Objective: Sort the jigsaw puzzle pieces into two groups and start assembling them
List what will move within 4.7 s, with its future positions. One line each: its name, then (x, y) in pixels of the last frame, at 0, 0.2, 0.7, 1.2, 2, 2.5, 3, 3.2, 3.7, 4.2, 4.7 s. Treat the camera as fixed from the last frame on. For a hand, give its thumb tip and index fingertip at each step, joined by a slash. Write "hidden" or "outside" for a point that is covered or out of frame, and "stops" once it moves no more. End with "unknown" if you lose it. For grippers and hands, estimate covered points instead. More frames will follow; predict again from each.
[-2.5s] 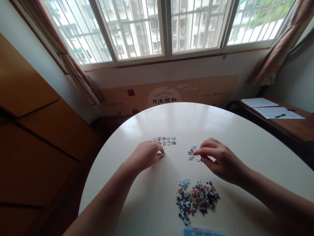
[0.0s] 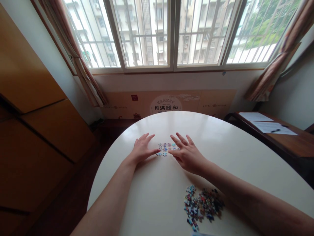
pale blue puzzle piece: hidden hidden (192, 188) (192, 188) (191, 176) (187, 170) (177, 160) (173, 154) (171, 155) stops
left hand: (160, 150)/(154, 136) (159, 148)/(154, 135) (155, 138)/(151, 133) (178, 162)/(167, 163) (185, 189)/(175, 183) (158, 137)/(151, 146) (153, 136)/(149, 146) stops
right hand: (174, 156)/(169, 154) (175, 154)/(170, 153) (196, 181)/(198, 190) (197, 185)/(198, 188) (195, 176)/(200, 179) (191, 170)/(197, 176) (184, 165)/(183, 166) (180, 160)/(179, 161) (179, 161)/(176, 161) (177, 161)/(176, 162) (181, 157)/(175, 157)

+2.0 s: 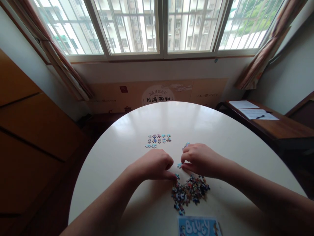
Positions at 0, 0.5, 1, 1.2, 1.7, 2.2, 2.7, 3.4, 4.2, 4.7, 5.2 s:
pale blue puzzle piece: (180, 166) (176, 160) (166, 151) (162, 146) (160, 147) stops
blue and white puzzle piece: (177, 177) (177, 177) (177, 177) (177, 177) (177, 177) (177, 177) (177, 177) (175, 167) (190, 137) stops
left hand: (173, 178)/(163, 174) (145, 129)/(138, 140) stops
right hand: (183, 165)/(187, 168) (179, 160)/(184, 165) (172, 156)/(172, 157) (169, 151)/(168, 152) (167, 152)/(165, 153) (166, 152)/(164, 153) (169, 148)/(163, 149) (180, 166)/(178, 168) (194, 139)/(193, 144) (185, 171)/(183, 174) (181, 182)/(176, 186)

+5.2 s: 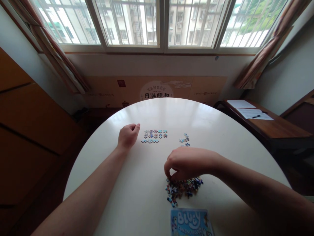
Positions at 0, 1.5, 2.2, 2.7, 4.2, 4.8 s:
red and blue puzzle piece: (169, 179) (163, 144) (160, 142) stops
yellow puzzle piece: hidden hidden hidden (170, 179) (172, 178) (172, 161)
right hand: (175, 176)/(170, 180) (167, 148)/(166, 151) (166, 148)/(162, 147) (170, 144)/(166, 143) (176, 177)/(172, 178) (175, 153)/(180, 156)

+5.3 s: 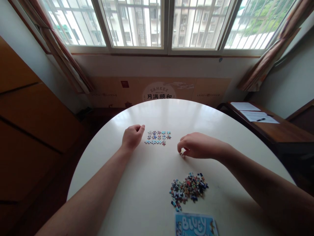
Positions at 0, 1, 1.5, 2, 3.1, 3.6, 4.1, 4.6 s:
pale green puzzle piece: hidden (177, 175) (177, 175) (176, 174) (175, 163) (170, 145) stops
right hand: (187, 152)/(181, 155) (182, 158)/(178, 162) (182, 165)/(179, 172) (182, 175)/(177, 176) (182, 163)/(177, 167) (173, 145)/(172, 148) (173, 145)/(169, 148) (181, 130)/(176, 131)

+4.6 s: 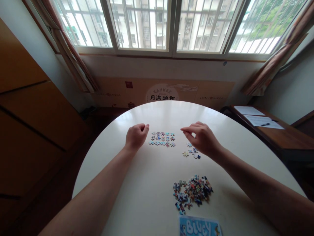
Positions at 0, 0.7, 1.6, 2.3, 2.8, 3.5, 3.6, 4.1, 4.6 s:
dark multicolored puzzle piece: (182, 184) (182, 184) (147, 161) (148, 158) (146, 155) (149, 149) stops
left hand: (147, 125)/(142, 135) (180, 179)/(168, 174) (140, 159)/(146, 162) (140, 155)/(143, 156) (142, 154)/(144, 156) (148, 146)/(147, 146) (148, 146)/(147, 146) (153, 146)/(147, 147) (152, 144)/(141, 148)
right hand: (185, 132)/(180, 132) (200, 153)/(193, 153) (201, 147)/(197, 147) (200, 148)/(196, 148) stops

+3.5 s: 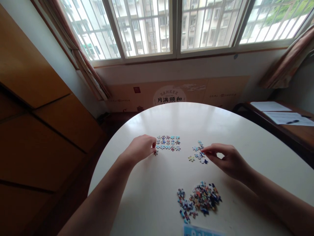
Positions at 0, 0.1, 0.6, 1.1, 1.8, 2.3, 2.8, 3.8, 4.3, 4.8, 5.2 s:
dark blue puzzle piece: (181, 192) (181, 192) (181, 192) (181, 192) (181, 192) (181, 192) (179, 184) (162, 156) (161, 152) stops
left hand: (154, 150)/(153, 150) (154, 150)/(153, 150) (158, 150)/(153, 151) (158, 148)/(147, 152) (157, 151)/(147, 151) (180, 193)/(188, 189) (175, 186)/(180, 185) (162, 158)/(155, 155) (159, 146)/(150, 147) (162, 151)/(153, 150) (172, 164)/(162, 160)

